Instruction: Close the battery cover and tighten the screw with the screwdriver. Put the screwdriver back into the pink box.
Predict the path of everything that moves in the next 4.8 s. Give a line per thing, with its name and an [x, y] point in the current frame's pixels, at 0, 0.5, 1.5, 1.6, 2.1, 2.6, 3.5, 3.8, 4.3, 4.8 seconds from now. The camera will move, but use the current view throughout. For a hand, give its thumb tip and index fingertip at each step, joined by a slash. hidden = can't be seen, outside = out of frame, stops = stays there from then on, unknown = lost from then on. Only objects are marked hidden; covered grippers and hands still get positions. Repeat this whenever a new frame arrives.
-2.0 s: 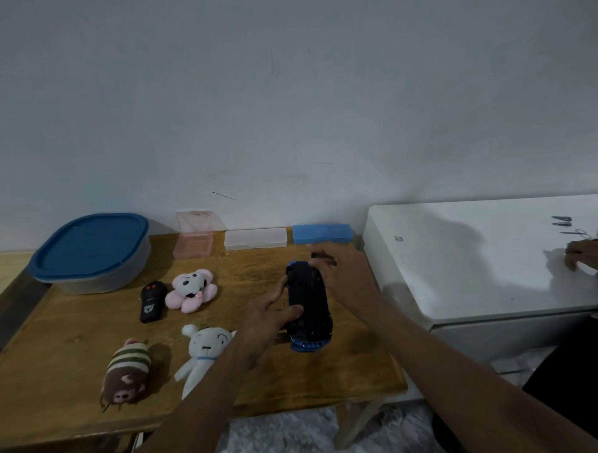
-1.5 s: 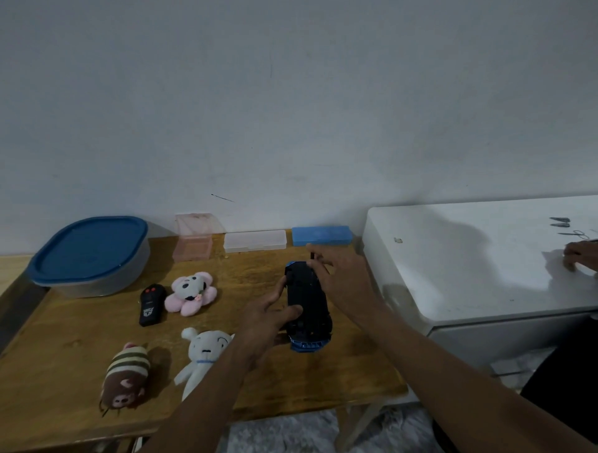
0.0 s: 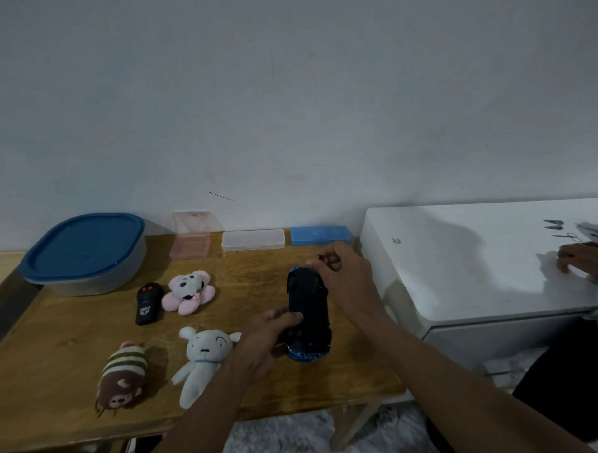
blue toy car: [308, 313] [306, 315] [298, 314] [299, 314] [299, 320] [295, 324] [293, 318] stops
small black screwdriver: [326, 259] [326, 258] [342, 273] [343, 276] [352, 295] [346, 299] [257, 251] [211, 233] [188, 236] [179, 246]
left hand: [303, 319]/[299, 309] [299, 316]/[307, 312] [320, 317]/[302, 309] [324, 319]/[304, 309] [323, 328]/[282, 317] [318, 331]/[275, 323] [218, 266]/[212, 247] [183, 243]/[180, 225] [172, 255]/[176, 246] [173, 256]/[174, 248]
right hand: [311, 258]/[319, 257] [314, 260]/[318, 252] [335, 277]/[340, 264] [337, 280]/[339, 272] [355, 298]/[348, 289] [349, 298]/[351, 302] [258, 247]/[258, 250] [210, 228]/[213, 229] [194, 234]/[192, 234] [183, 239]/[181, 236]

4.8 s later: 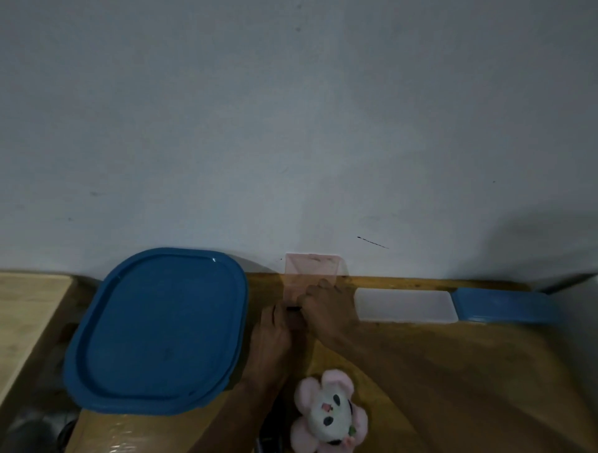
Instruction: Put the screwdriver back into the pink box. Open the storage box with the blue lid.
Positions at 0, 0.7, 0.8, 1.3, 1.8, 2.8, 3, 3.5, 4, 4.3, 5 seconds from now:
small pink box: [310, 288] [311, 301] [311, 301] [309, 304] [309, 306] [311, 310] stops
blue storage box lid: [159, 330] [159, 330] [159, 330] [159, 330] [159, 330] [159, 330] [159, 330] [159, 330] [162, 334] [173, 328] [172, 329]
left hand: [293, 335]/[291, 315] [294, 325]/[288, 305] [292, 323]/[287, 301] [294, 321]/[293, 316] [287, 315]/[293, 317] [265, 408]/[253, 369] outside/[182, 431] [72, 404]/[71, 364] [111, 328]/[98, 291] [132, 330]/[110, 304] [134, 331]/[110, 286]
right hand: [305, 302]/[297, 290] [342, 281]/[348, 267] [338, 280]/[344, 266] [334, 311]/[331, 285] [337, 318]/[331, 323] [349, 382]/[354, 337] outside/[319, 404] [197, 386]/[219, 371] [200, 327]/[230, 306] [205, 324]/[232, 304] [203, 328]/[231, 311]

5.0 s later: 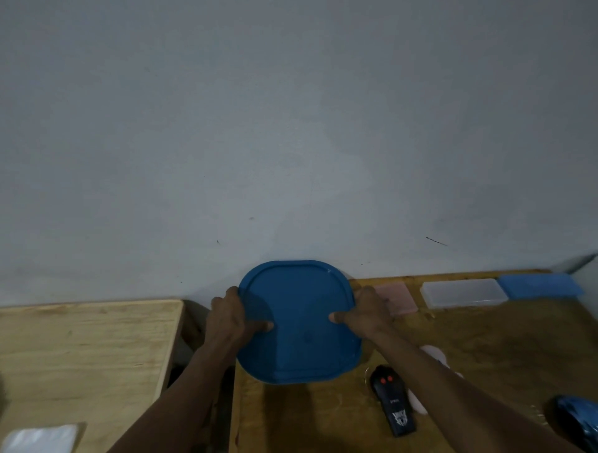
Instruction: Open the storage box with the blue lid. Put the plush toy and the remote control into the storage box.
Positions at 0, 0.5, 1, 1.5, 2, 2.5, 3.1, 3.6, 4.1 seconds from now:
blue storage box lid: [298, 321] [300, 322] [306, 377] outside outside outside outside stops
black remote control: [392, 401] [392, 401] [392, 401] [392, 401] [392, 401] [392, 401] [392, 401] [390, 397] [382, 387]
pink and white flower plush: [431, 372] [431, 372] [431, 372] [431, 372] [431, 372] [431, 372] [431, 372] [428, 381] [410, 376]
left hand: [273, 324]/[241, 294] [257, 323]/[249, 295] [247, 402]/[231, 349] outside outside outside outside [429, 437]/[401, 383] [428, 419]/[391, 366]
right hand: [326, 316]/[339, 303] [344, 308]/[346, 289] [358, 365]/[365, 321] outside outside outside outside [464, 411]/[457, 373] [437, 403]/[426, 359]

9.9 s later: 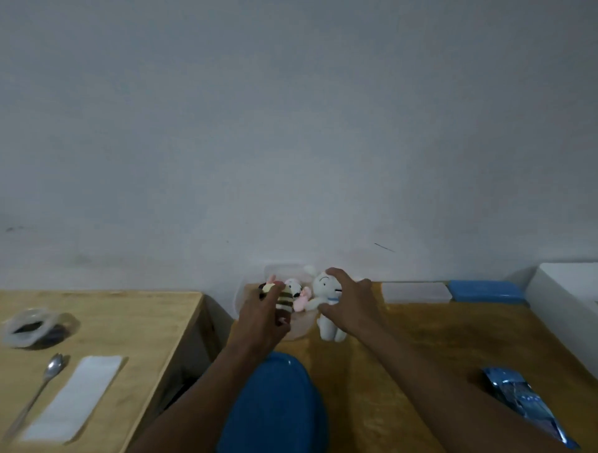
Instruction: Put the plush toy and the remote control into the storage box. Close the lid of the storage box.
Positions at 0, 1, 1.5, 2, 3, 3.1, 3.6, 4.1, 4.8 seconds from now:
blue storage box lid: [273, 411] [273, 411] [273, 411] [273, 411] [265, 419] [266, 420] [270, 326] [277, 287] [277, 293]
striped brown plush: [278, 301] [264, 299] [262, 300] [259, 302] [259, 302] [259, 302] hidden hidden hidden
white dog plush: [327, 303] [289, 311] [288, 310] [290, 306] [290, 306] [290, 306] hidden hidden hidden
left hand: [290, 322]/[283, 280] [265, 303]/[267, 283] [263, 307]/[267, 279] [251, 309]/[253, 292] [209, 452]/[204, 414] [204, 450]/[204, 406] [210, 355]/[215, 324] [227, 291]/[231, 275] [238, 292]/[239, 282]
right hand: [318, 303]/[327, 269] [280, 307]/[286, 283] [283, 306]/[285, 281] [277, 305]/[284, 296] [301, 423]/[315, 398] [305, 427]/[316, 404] [314, 341]/[318, 325] [314, 297]/[309, 294] [311, 297]/[311, 297]

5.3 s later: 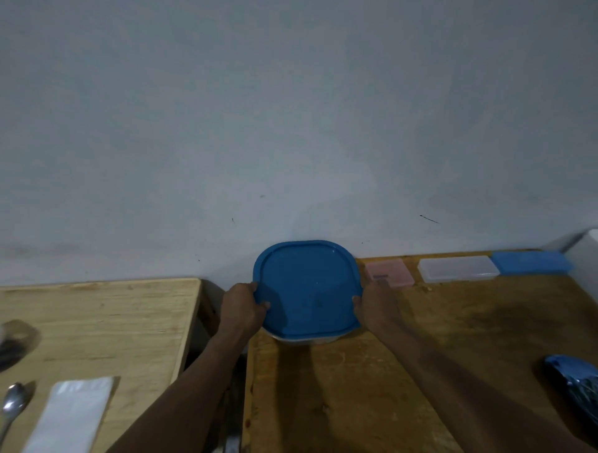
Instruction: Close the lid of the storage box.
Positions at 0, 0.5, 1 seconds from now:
left hand: [266, 299]/[259, 285] [267, 297]/[256, 286] [257, 296]/[241, 279]

